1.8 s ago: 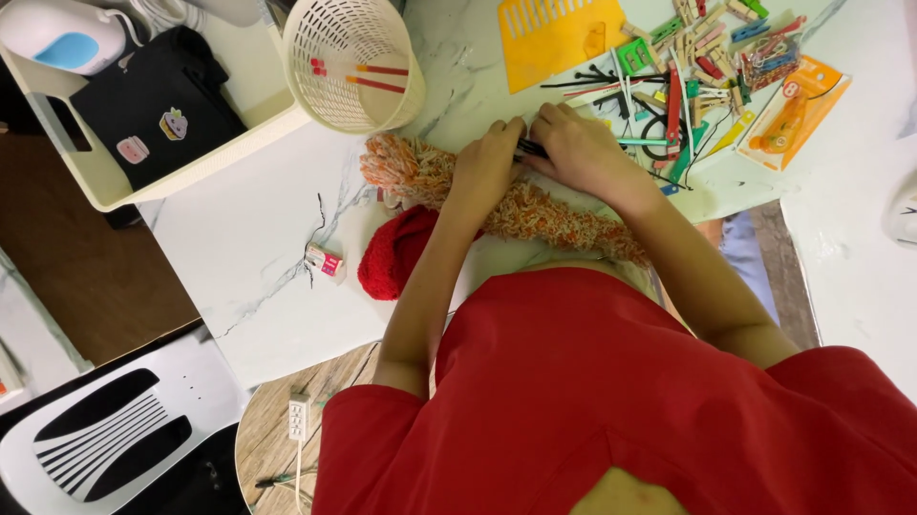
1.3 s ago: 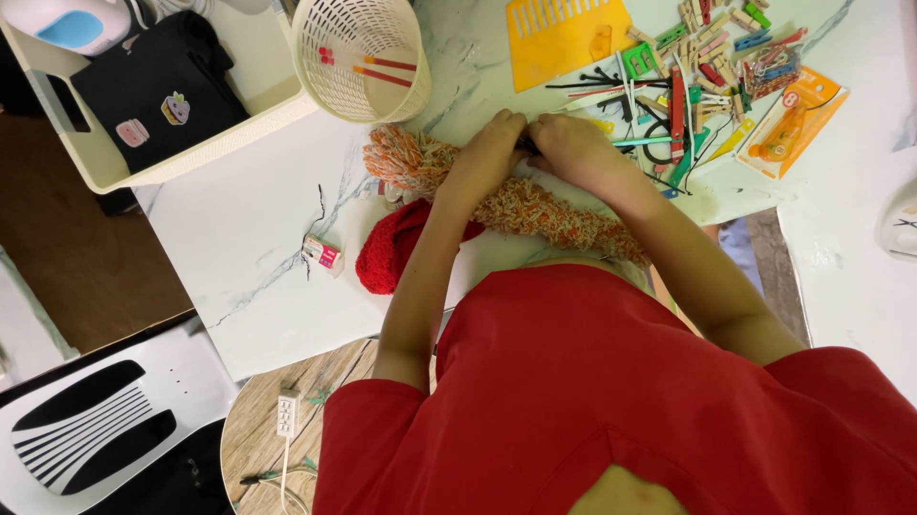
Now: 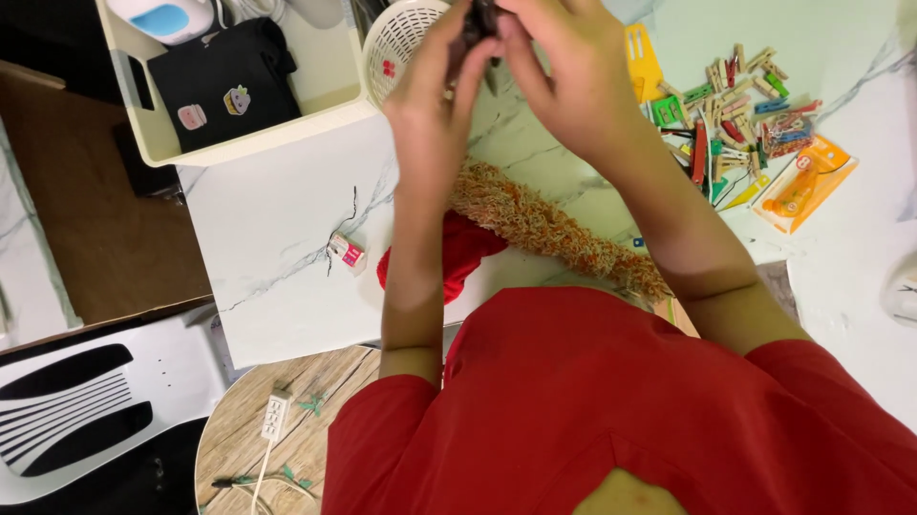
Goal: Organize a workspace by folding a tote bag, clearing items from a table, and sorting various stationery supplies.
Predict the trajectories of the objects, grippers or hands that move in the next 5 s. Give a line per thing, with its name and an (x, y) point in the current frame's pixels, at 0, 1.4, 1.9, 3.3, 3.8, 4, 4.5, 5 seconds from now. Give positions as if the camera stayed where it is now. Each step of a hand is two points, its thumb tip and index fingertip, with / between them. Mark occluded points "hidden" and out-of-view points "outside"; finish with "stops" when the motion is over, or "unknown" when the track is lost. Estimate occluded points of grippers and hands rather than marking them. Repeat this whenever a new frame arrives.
bunch of black pens: (481, 26) (448, 50) (582, 27) stops
round cream mesh basket: (405, 51) (443, 56) (473, 45) (519, 33) (571, 4) stops
teal pen: (695, 187) (695, 187) (695, 187) (695, 187) (695, 187) (641, 163) (705, 129) (711, 134)
left hand: (490, 48)/(466, 5) (437, 44)/(422, 6) (424, 56)/(417, 16) (479, 13)/outside (547, 79)/(553, 62) (618, 142)/(622, 134) (651, 137)/(658, 124) (662, 152)/(661, 136)
right hand: (512, 28)/(500, 7) (449, 31)/outside (510, 15)/outside (556, 26)/(550, 22) (650, 114)/(648, 107) (645, 178)/(647, 160) (724, 149)/(728, 133) (746, 130)/(744, 120)

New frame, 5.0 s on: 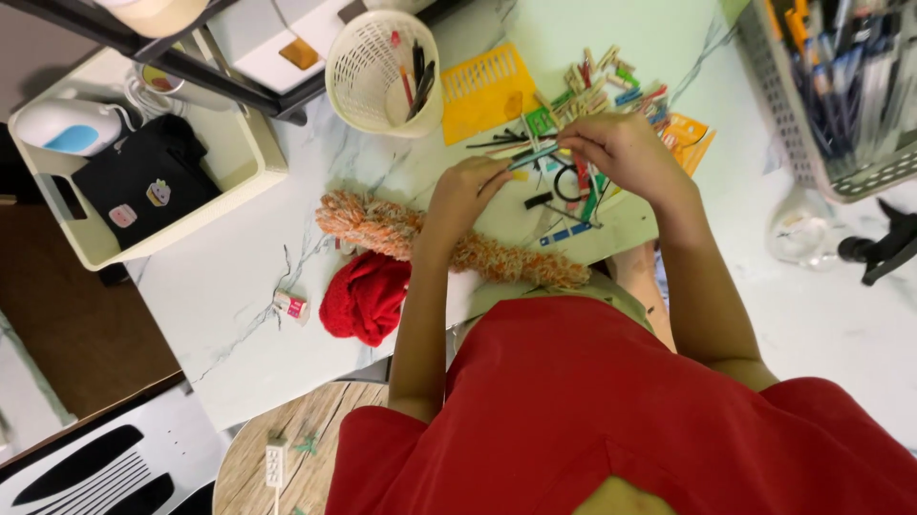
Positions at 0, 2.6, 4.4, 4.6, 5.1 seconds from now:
bunch of clothespins: (602, 86) (602, 86) (602, 86) (575, 87) (592, 46)
left hand: (510, 176)/(507, 161) (549, 46)/(553, 24) (545, 94)/(551, 49) (548, 108)/(550, 56) (558, 82)/(561, 56)
right hand: (566, 144)/(563, 135) outside unknown

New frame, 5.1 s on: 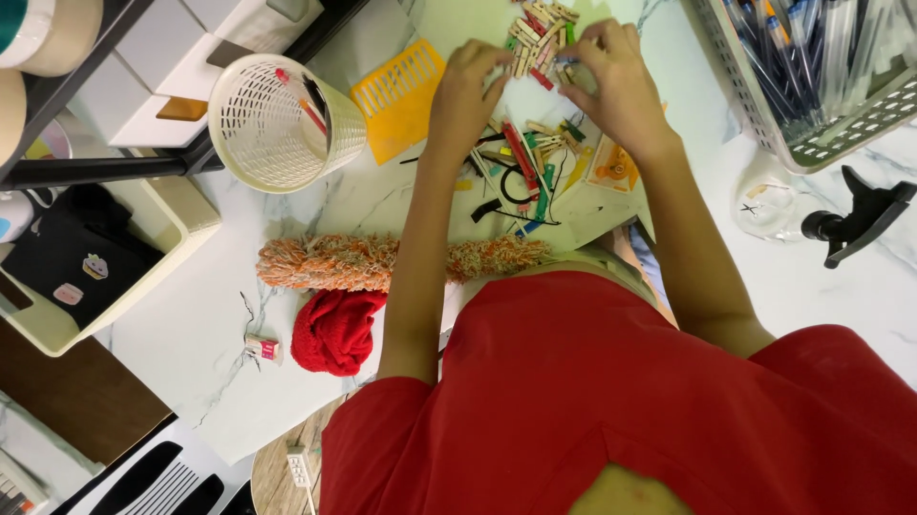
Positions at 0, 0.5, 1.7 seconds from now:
bunch of clothespins: (542, 40) (557, 52) (557, 52)
orange correction tape pack: (615, 160) (615, 160) (637, 141)
left hand: (511, 77)/(510, 49) (554, 159)/(553, 121) (548, 131)/(549, 123)
right hand: (564, 97)/(565, 61) (581, 102)/(583, 79) (630, 182)/(639, 83)

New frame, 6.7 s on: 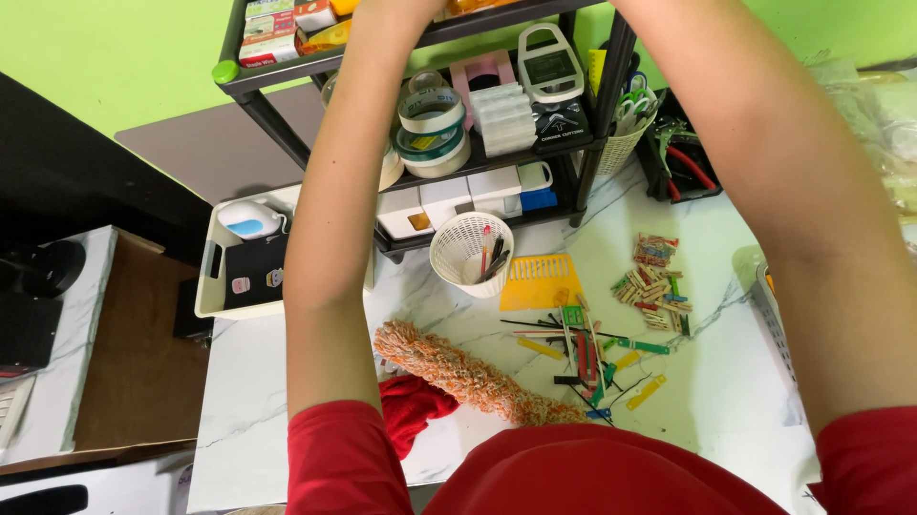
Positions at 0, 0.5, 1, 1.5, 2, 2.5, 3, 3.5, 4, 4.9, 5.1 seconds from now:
green paper fastener strip: (645, 346) (645, 346) (645, 346) (620, 367) (636, 360) (627, 359) (651, 375) stops

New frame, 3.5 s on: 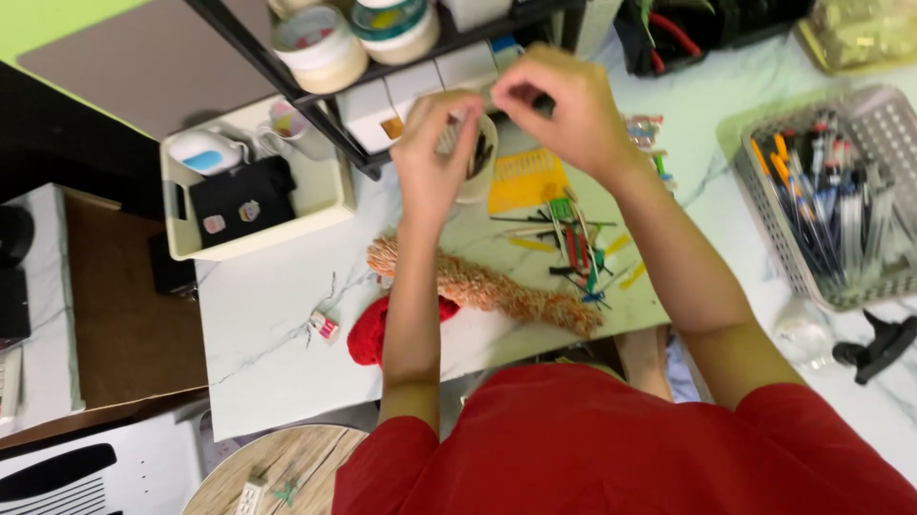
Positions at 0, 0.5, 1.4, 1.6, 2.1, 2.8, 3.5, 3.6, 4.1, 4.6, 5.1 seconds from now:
small black clip: (560, 270) (560, 270) (560, 270) (560, 270) (565, 252) (545, 214) (552, 213) (559, 213) (571, 219) (574, 214) (619, 190)
left hand: (473, 113)/(471, 99) outside (555, 146)/(545, 137) (570, 200)/(563, 191) (552, 259)/(553, 250) (542, 220)/(545, 216) (530, 207)/(539, 208) (538, 205)/(551, 207) (551, 212)/(562, 214) (552, 218)/(553, 212) (606, 198)/(608, 185)
right hand: (501, 102)/(504, 92) outside (573, 149)/(569, 144) (585, 202)/(586, 199) (568, 267)/(570, 256) (585, 242)/(586, 230) (562, 221)/(570, 205) (559, 221)/(568, 207) (570, 226)/(575, 220) (577, 222)/(580, 216) (610, 206)/(613, 202)

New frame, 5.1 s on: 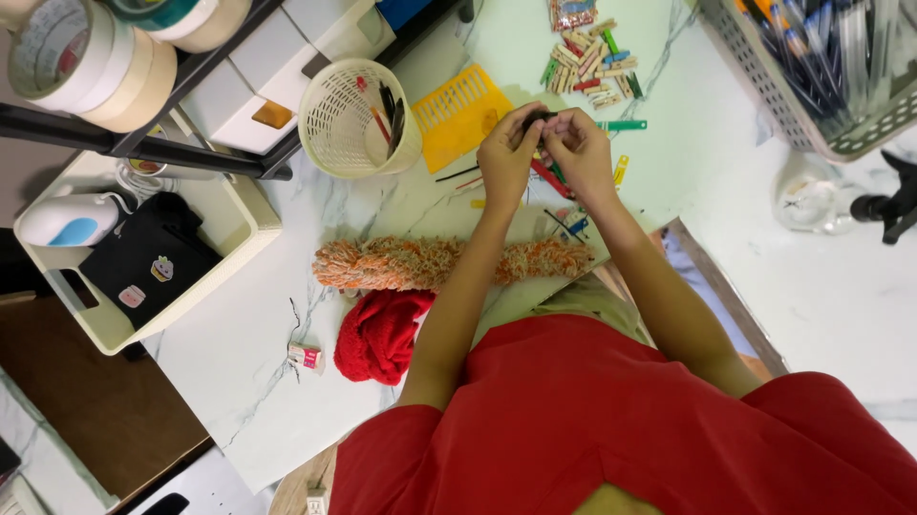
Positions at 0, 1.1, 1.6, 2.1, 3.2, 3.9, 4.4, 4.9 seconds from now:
black ring: hidden hidden hidden hidden (567, 89) (564, 75) (581, 68) (591, 63)
bunch of red and green fastener strips: (549, 175) (549, 175) (549, 175) (549, 175) (536, 146) (526, 131) (557, 113) (541, 119)
green paper fastener strip: (562, 156) (562, 156) (562, 156) (562, 156) (585, 93) (594, 69) stops
left hand: (538, 122)/(537, 103) outside outside outside (550, 94)/(549, 85) (506, 105)/(508, 90) (543, 99)/(542, 81) (546, 125)/(538, 114)
right hand: (547, 130)/(549, 123) outside unknown

